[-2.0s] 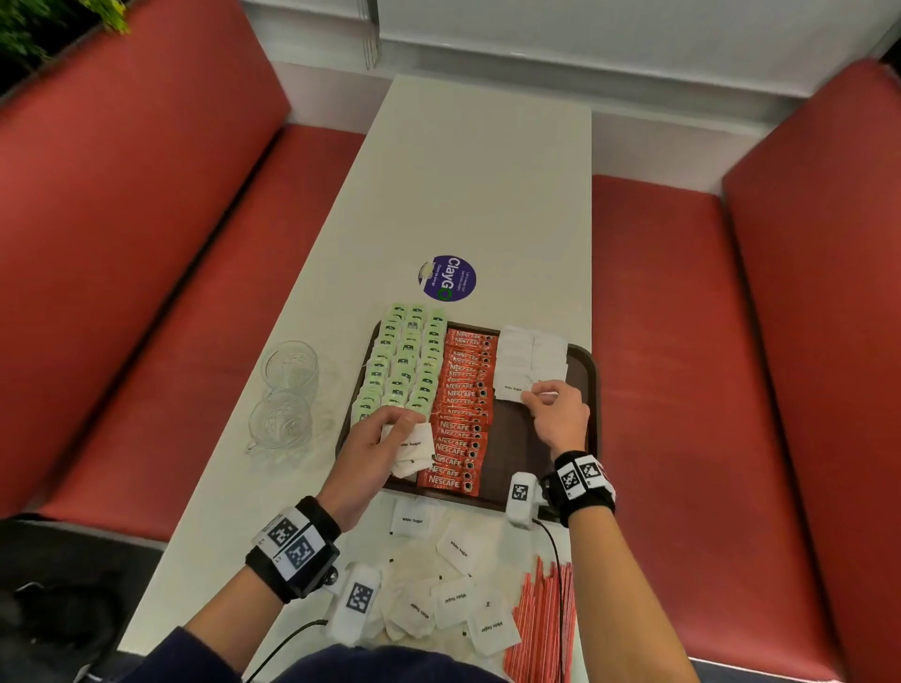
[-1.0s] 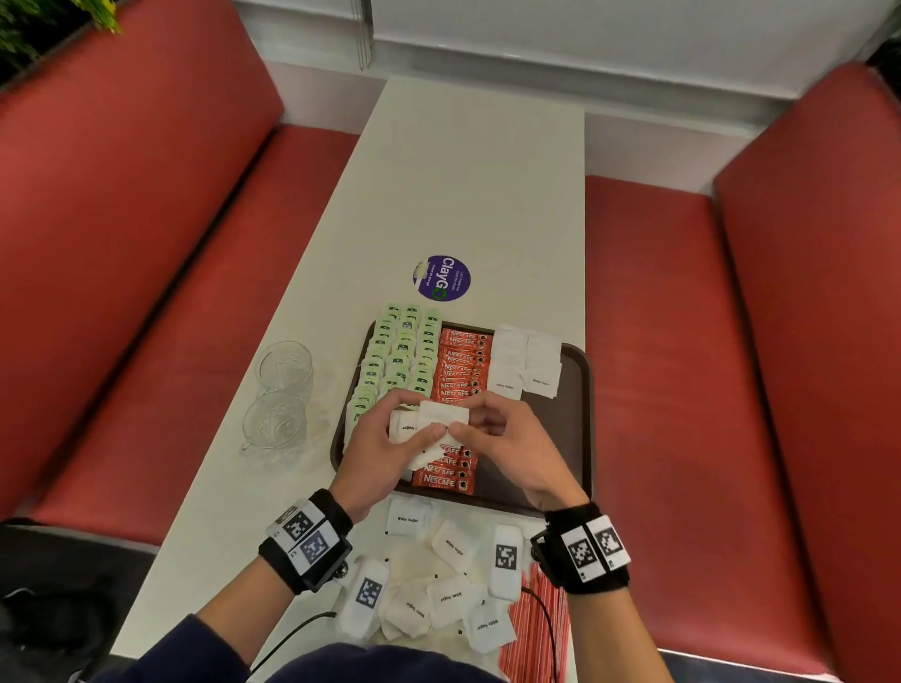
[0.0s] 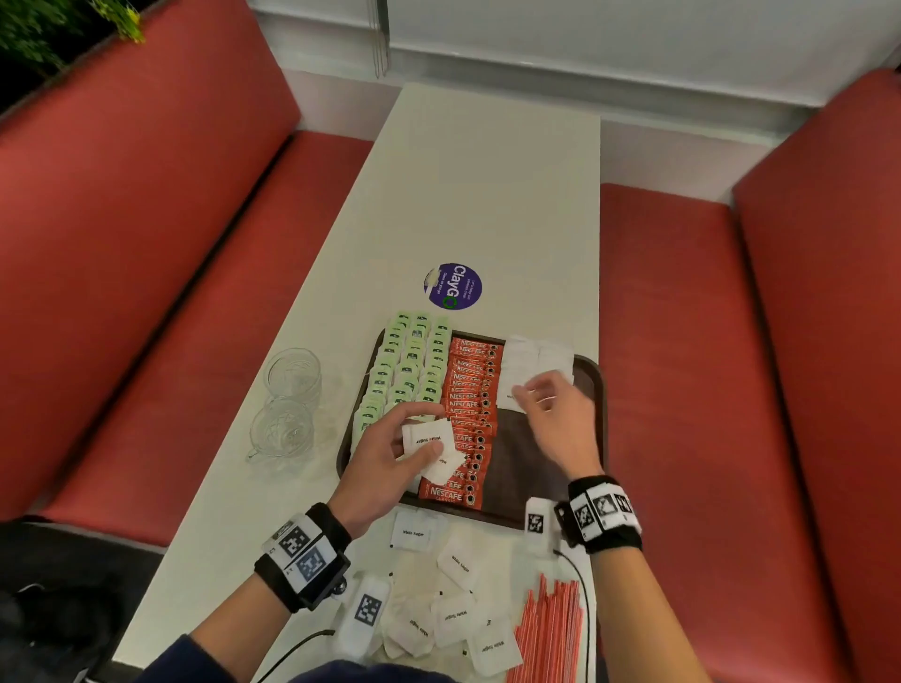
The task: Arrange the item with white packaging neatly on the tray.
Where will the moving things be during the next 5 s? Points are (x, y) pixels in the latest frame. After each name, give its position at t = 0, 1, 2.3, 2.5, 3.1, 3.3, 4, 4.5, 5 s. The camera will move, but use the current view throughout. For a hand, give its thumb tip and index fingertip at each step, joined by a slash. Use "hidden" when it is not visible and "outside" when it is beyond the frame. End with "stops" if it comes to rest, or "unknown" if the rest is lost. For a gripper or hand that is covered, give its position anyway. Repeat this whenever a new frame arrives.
white sugar packet: (546, 394) (551, 413) (551, 413) (551, 413) (551, 413) hidden hidden hidden hidden
white sugar packet: (435, 451) (461, 440) (449, 442) (469, 421) (536, 431) (561, 415) (549, 423) stops
left hand: (439, 444)/(440, 410) (453, 432)/(459, 424) (443, 424)/(446, 424) (451, 419)/(451, 415) (458, 430)/(444, 444) (419, 459)/(401, 478) (398, 527)/(394, 521) (423, 551)/(412, 520) (425, 541)/(412, 525)
right hand: (516, 387)/(528, 387) (472, 442)/(476, 430) (455, 439)/(463, 432) (486, 429)/(497, 428) (552, 424)/(560, 421) (580, 420)/(585, 415) (461, 531)/(470, 529) (452, 572)/(462, 548) (445, 559)/(462, 546)

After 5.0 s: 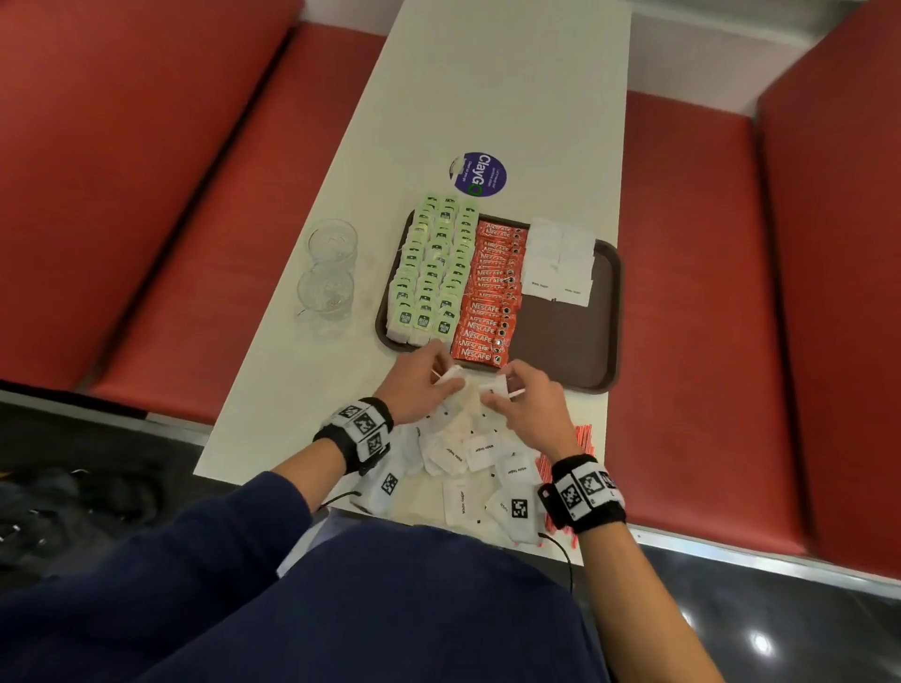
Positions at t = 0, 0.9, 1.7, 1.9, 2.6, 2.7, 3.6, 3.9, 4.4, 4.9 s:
white sugar packet: (497, 386) (564, 279) (541, 291) (542, 289) (547, 276) stops
white sugar packet: (449, 377) (485, 306) (453, 297) (461, 295) (505, 312) (540, 302) (574, 298) stops
white sugar packet: hidden hidden (465, 304) (471, 304) (472, 277) (469, 277) (451, 291) (450, 291) (473, 296) (505, 294)
left hand: (461, 383)/(449, 369) (485, 286)/(496, 285) (463, 306)/(458, 268) (471, 304)/(463, 264) (489, 295)/(486, 253) (480, 287)/(483, 254) (458, 298)/(456, 261) (457, 298)/(452, 261) (472, 309)/(461, 268) (488, 297)/(484, 303)
right hand: (479, 396)/(495, 386) (571, 292)/(585, 295) (552, 297)/(567, 295) (551, 294)/(569, 292) (519, 314)/(524, 317) (553, 304)/(559, 306) (572, 299)/(587, 296) (567, 296)/(583, 293) (511, 269)/(513, 275) (509, 308)/(518, 293)

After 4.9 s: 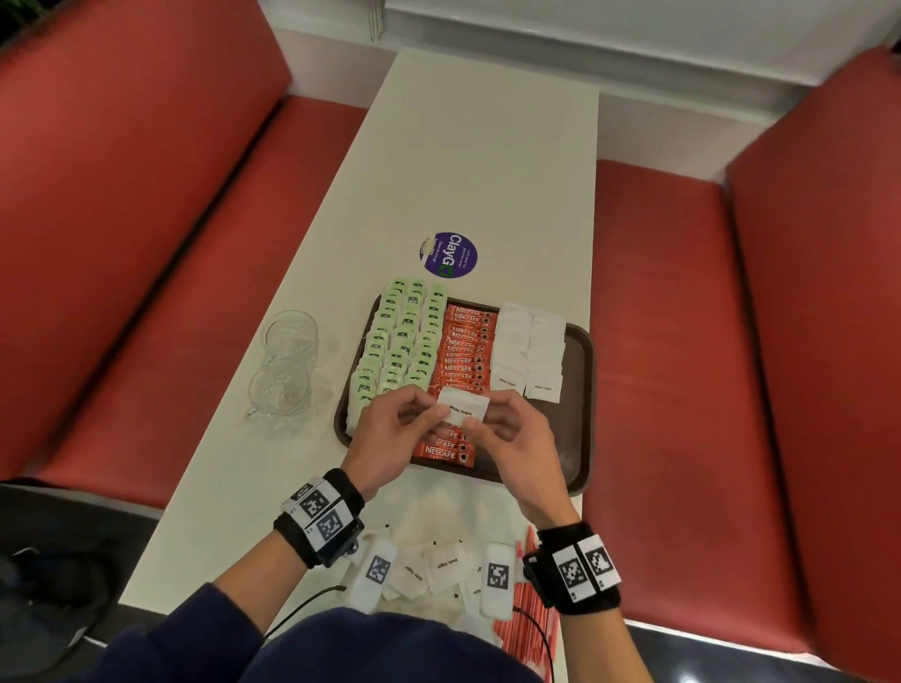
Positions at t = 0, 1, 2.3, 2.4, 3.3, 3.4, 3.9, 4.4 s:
white sugar packet: (462, 408) (509, 395) stops
bunch of white sugar packets: (434, 572) (434, 572) (410, 554) (409, 553) (414, 536) (409, 532) (410, 534) (422, 505)
left hand: (444, 409)/(441, 414) (342, 430)/(337, 409) (355, 557)/(391, 504) (365, 552)/(388, 501) (406, 580)/(402, 500) (406, 562)/(401, 501) (393, 544)/(395, 509) (411, 510)/(419, 486)
right hand: (467, 421)/(478, 403) (514, 401)/(527, 404) (459, 653)/(451, 586) (450, 647)/(447, 585) (410, 586)/(425, 497) (408, 563)/(421, 501) (417, 544)/(418, 504) (429, 509)/(427, 497)

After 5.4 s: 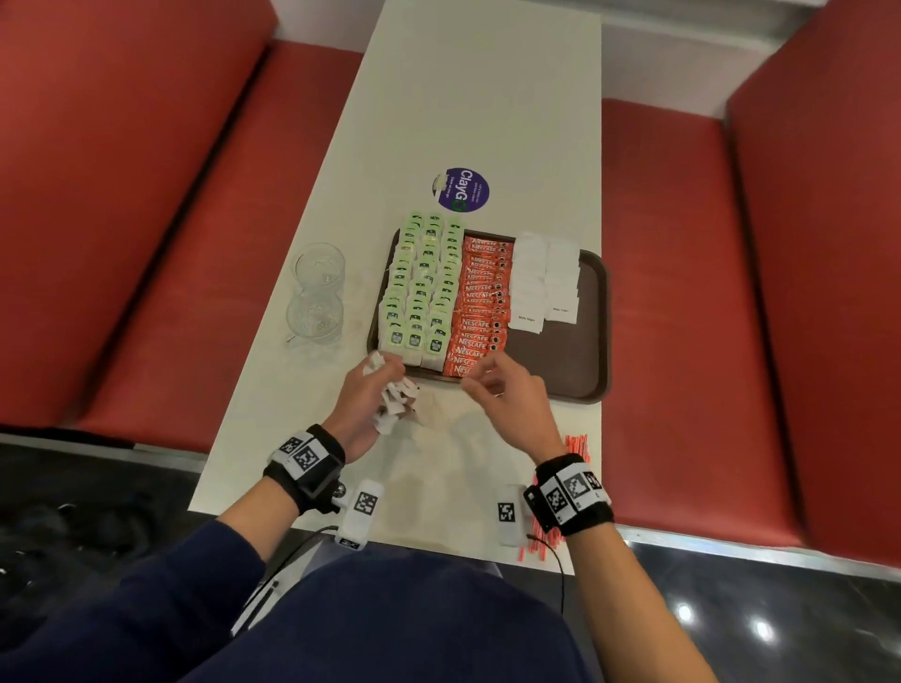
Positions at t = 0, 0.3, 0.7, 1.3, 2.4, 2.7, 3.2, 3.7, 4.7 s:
bunch of white sugar packets: (391, 396) (377, 390) (385, 378) (457, 346) (457, 340) (451, 338) (459, 334) (470, 332) (460, 314)
white sugar packet: hidden (403, 407) (445, 390) (500, 306) (570, 312) (563, 314) (568, 304) (582, 290) (582, 290)
left hand: (406, 374)/(403, 374) (384, 371)/(380, 367) (398, 369)/(395, 357) (493, 326)/(499, 311) (484, 320)/(476, 328) (476, 317)/(467, 327) (477, 301)/(476, 303) (485, 318)/(489, 304) (489, 302)/(490, 298)
right hand: (461, 383)/(474, 378) (418, 443)/(416, 401) (443, 380)/(440, 369) (505, 309)/(522, 293) (574, 322)/(583, 316) (573, 321)/(585, 315) (552, 300)/(564, 297) (489, 310)/(491, 301) (539, 291)/(538, 285)

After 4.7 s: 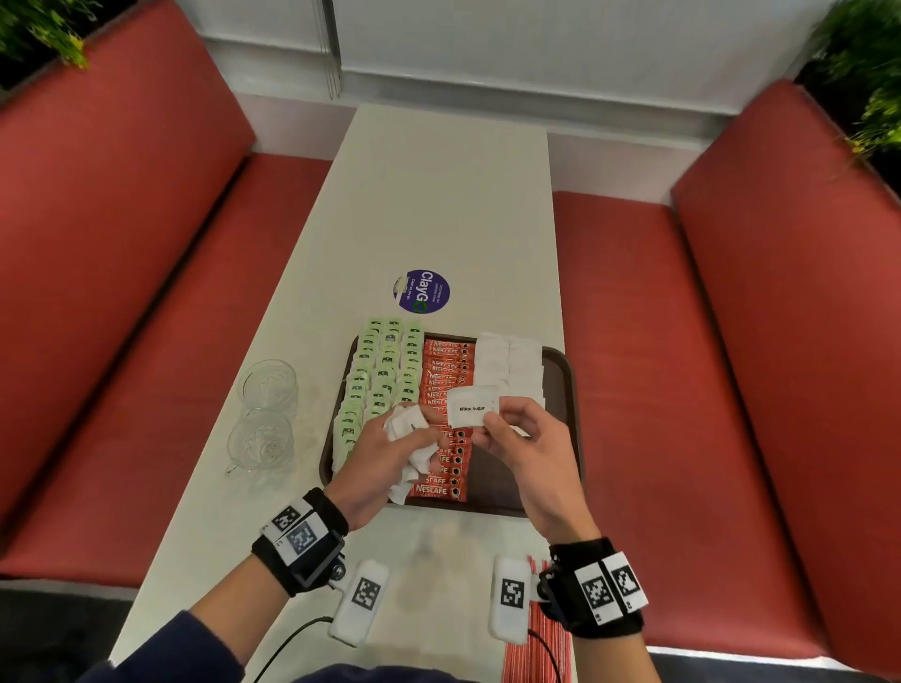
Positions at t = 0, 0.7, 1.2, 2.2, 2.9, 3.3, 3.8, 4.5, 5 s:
bunch of white sugar packets: (410, 444) (423, 446) (392, 456) (420, 466) (405, 448) (383, 457) (376, 462) (380, 470) (391, 483)
white sugar packet: (472, 407) (476, 423) (498, 430) hidden hidden (491, 436) stops
white sugar packet: hidden hidden hidden hidden (454, 430) (545, 429) (531, 437) (527, 440) (524, 441)
left hand: (440, 429)/(441, 423) (451, 431)/(450, 437) (419, 438)/(419, 444) (441, 458)/(448, 447) (443, 443)/(435, 440) (409, 438)/(409, 444) (403, 442)/(402, 447) (410, 442)/(408, 447) (415, 443)/(418, 447)
right hand: (492, 416)/(491, 407) (493, 428)/(497, 430) (509, 433)/(516, 432) (435, 437)/(438, 434) (464, 437)/(475, 433) (551, 433)/(568, 437) (536, 436)/(549, 437) (480, 447)/(488, 437) (515, 442)/(520, 435)

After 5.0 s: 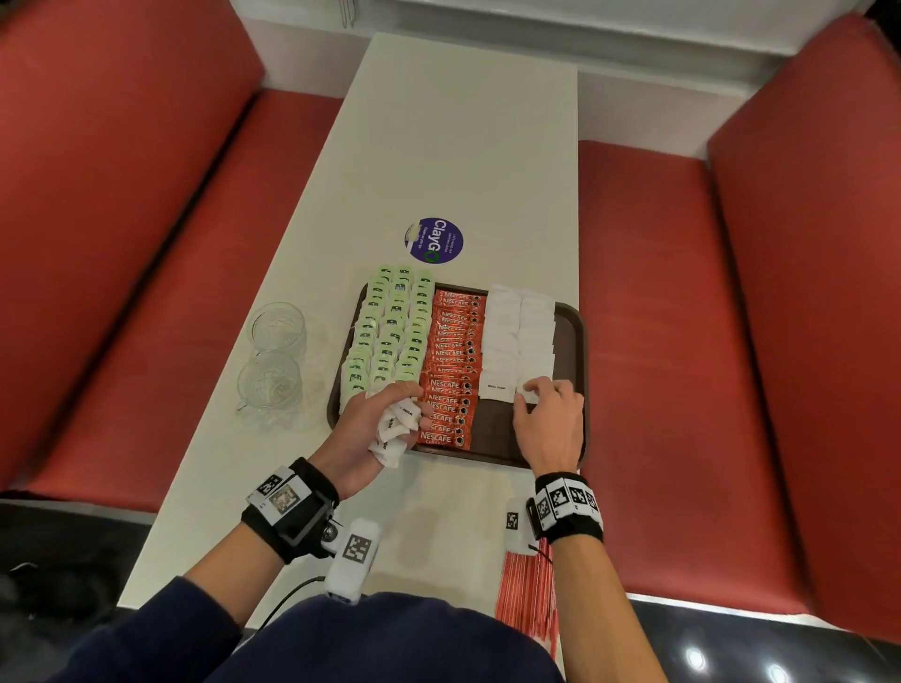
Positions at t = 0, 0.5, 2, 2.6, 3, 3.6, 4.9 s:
bunch of white sugar packets: (396, 425) (407, 411) (399, 416) (408, 418) (410, 416) (411, 397) (407, 415)
white sugar packet: hidden hidden hidden hidden hidden (454, 383) (531, 401)
left hand: (420, 388)/(424, 393) (426, 384)/(428, 386) (427, 386)/(426, 386) (422, 376)/(441, 386) (421, 384)/(434, 381) (441, 374)/(429, 374) (424, 375)/(428, 376)
right hand: (521, 395)/(527, 389) (426, 401)/(427, 378) (509, 397)/(515, 397) (441, 376)/(447, 380) (421, 407)/(439, 403) (468, 375)/(481, 378) (545, 405)/(555, 405)

